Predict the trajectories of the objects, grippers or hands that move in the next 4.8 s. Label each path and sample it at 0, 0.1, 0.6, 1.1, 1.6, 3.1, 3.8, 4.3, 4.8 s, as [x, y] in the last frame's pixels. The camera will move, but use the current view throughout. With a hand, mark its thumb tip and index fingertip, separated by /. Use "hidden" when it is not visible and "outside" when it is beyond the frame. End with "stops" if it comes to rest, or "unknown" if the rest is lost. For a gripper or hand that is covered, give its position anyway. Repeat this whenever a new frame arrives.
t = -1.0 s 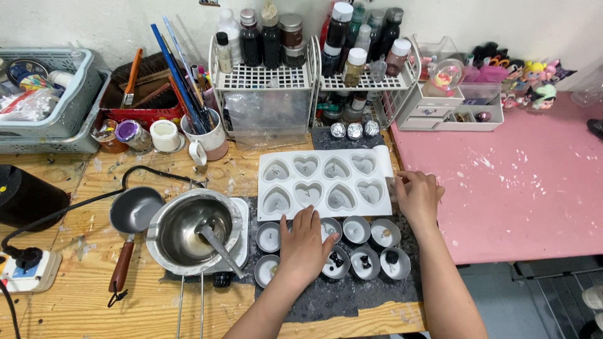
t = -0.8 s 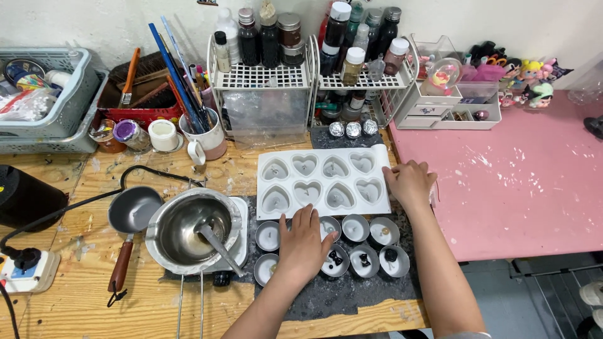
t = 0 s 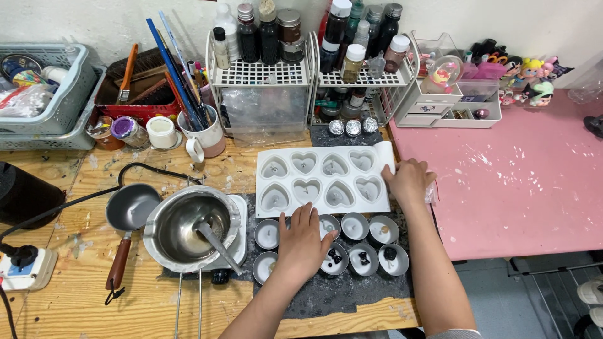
left hand: [334, 233]/[313, 210] [334, 233]/[311, 210] [334, 232]/[312, 209] [330, 228]/[309, 206] [301, 209]/[307, 190] [305, 189]/[308, 190] [316, 227]/[308, 210] [315, 231]/[307, 212] [316, 237]/[304, 215]
right hand: [384, 170]/[397, 175] [391, 170]/[404, 174] [390, 168]/[396, 164] [382, 188]/[389, 187] [339, 203]/[338, 193] [338, 196]/[339, 189] [335, 169]/[331, 161] [337, 172]/[338, 168] [304, 165]/[306, 160]

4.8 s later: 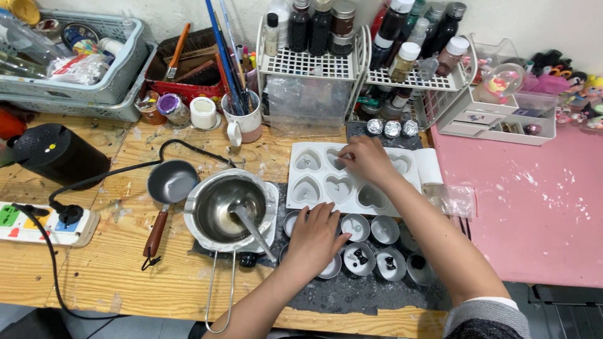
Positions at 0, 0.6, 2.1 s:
right hand: [340, 163]/[342, 157] [309, 190]/[310, 185] [417, 202]/[417, 196]

